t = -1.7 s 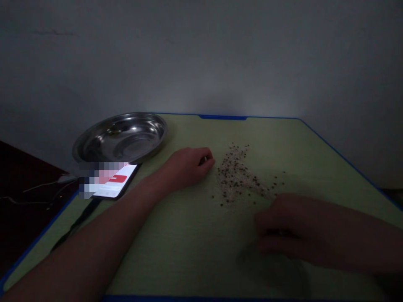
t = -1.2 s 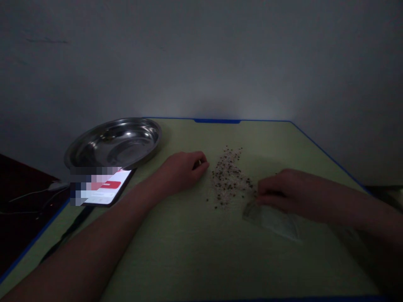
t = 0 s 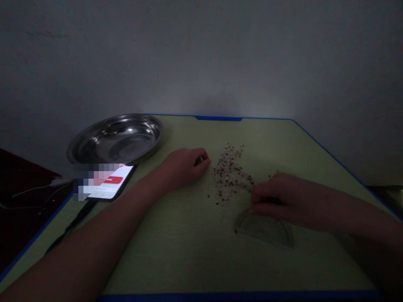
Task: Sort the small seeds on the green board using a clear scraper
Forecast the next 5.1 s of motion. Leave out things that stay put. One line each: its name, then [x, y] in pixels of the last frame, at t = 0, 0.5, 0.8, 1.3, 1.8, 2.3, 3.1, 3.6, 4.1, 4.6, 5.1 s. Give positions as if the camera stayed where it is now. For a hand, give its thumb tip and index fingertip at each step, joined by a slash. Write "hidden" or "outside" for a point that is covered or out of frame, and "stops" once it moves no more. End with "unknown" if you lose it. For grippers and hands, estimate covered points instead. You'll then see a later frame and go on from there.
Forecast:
clear plastic protractor scraper: [264, 228] [265, 225] [265, 230] [262, 237] [265, 278] [269, 198] [279, 203] [264, 214] [263, 208] [268, 218] [260, 238]
small dark red bean: [236, 232] [234, 233] [234, 233] [233, 241] hidden hidden hidden hidden hidden hidden hidden
small dark red bean: hidden hidden hidden hidden hidden hidden hidden hidden hidden [233, 217] [228, 247]
right hand: [250, 210]/[265, 218] [251, 211]/[265, 219] [249, 214]/[266, 222] [246, 220]/[258, 226] [245, 259]/[258, 264] [257, 183]/[271, 191] [266, 187]/[279, 195] [250, 198]/[269, 207] [251, 192]/[270, 202] [253, 202]/[272, 210] [242, 219]/[257, 225]

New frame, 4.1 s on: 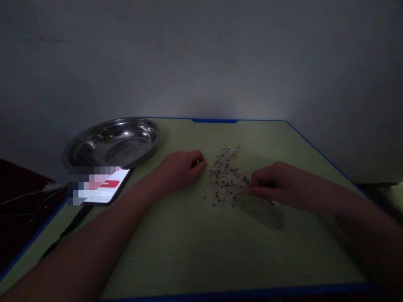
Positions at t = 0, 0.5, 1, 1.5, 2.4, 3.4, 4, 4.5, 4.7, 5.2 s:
clear plastic protractor scraper: [258, 208] [263, 217] [256, 238] [248, 278] [258, 204] [259, 207] [258, 205] [256, 199] [256, 196] [259, 214]
small dark red bean: hidden [230, 217] [226, 247] hidden hidden hidden hidden hidden hidden hidden
right hand: [246, 193]/[265, 201] [249, 202]/[267, 210] [238, 219]/[253, 225] [236, 270]/[249, 269] [245, 187]/[261, 194] [243, 192]/[262, 201] [245, 189]/[263, 198] [246, 182]/[266, 191] [246, 180]/[266, 189] [244, 196]/[260, 204]

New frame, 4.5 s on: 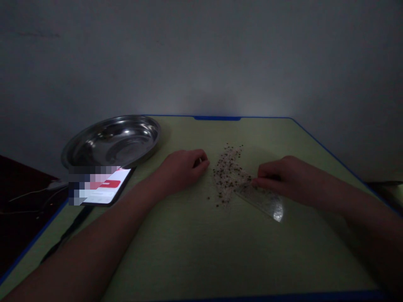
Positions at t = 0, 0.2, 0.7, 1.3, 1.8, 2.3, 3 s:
clear plastic protractor scraper: [261, 200] [261, 197] [264, 215] [263, 232] [233, 214] [196, 228] [246, 242]
small dark red bean: hidden hidden [232, 212] [203, 225] [203, 225] [205, 236] hidden
right hand: [251, 182]/[271, 191] [250, 180]/[271, 189] [248, 197]/[265, 204] [246, 209]/[264, 216] [221, 194]/[235, 202] [182, 215]/[197, 207] [236, 223]/[252, 233]

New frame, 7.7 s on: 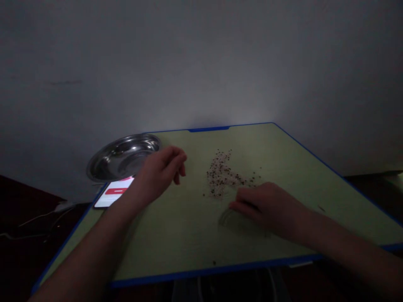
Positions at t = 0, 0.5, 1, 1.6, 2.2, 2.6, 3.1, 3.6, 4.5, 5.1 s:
clear plastic protractor scraper: [243, 223] [229, 259] [281, 174] [264, 175] [265, 186] [286, 226] [242, 241] [269, 212] [256, 250] [253, 220]
small dark red bean: hidden hidden hidden hidden [268, 222] [271, 225] [255, 228] [240, 232] [233, 261] hidden
left hand: [184, 158]/[183, 168] [192, 154]/[182, 171] [193, 160]/[178, 177] [190, 157]/[182, 167] [190, 165]/[188, 168] [190, 163]/[188, 169] [189, 158]/[181, 170] [191, 156]/[180, 174] [191, 154]/[177, 176] [192, 158]/[177, 175]
right hand: [232, 203]/[246, 212] [212, 243]/[229, 245] [285, 162]/[298, 177] [261, 160]/[268, 171] [260, 170]/[272, 182] [278, 200]/[292, 217] [238, 216]/[250, 230] [262, 193]/[277, 207] [246, 230]/[262, 243] [245, 202]/[258, 214]

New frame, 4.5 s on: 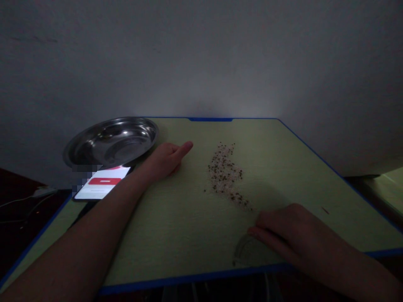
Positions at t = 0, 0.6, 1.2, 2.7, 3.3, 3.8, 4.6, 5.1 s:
clear plastic protractor scraper: [259, 252] [257, 219] [275, 181] [270, 209] [257, 232] [250, 247] [255, 252] [245, 241]
small dark red bean: hidden hidden hidden [243, 211] [233, 237] [225, 266] [218, 258] [218, 258]
right hand: [250, 231]/[264, 244] [250, 201]/[261, 213] [273, 165]/[283, 178] [263, 189]/[275, 202] [246, 210]/[257, 221] [240, 225]/[257, 237] [250, 234]/[262, 245] [236, 219]/[251, 230]

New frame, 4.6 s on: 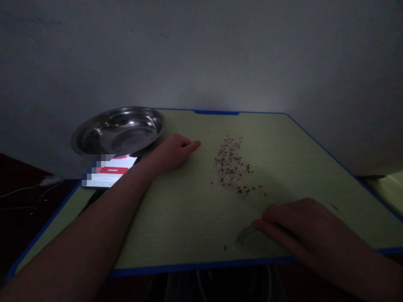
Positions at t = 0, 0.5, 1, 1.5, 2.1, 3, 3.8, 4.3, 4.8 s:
clear plastic protractor scraper: [263, 243] [252, 232] [263, 233] [282, 204] [277, 199] [276, 205] [281, 221] [282, 220] [272, 225]
small dark red bean: hidden hidden hidden hidden [251, 202] [250, 202] [251, 219] [250, 220] [248, 231]
right hand: [258, 226]/[269, 237] [243, 210]/[257, 223] [255, 215]/[268, 227] [277, 185]/[285, 194] [269, 179]/[280, 191] [271, 187]/[280, 199] [275, 200]/[288, 216] [274, 200]/[286, 215] [267, 202]/[277, 215]

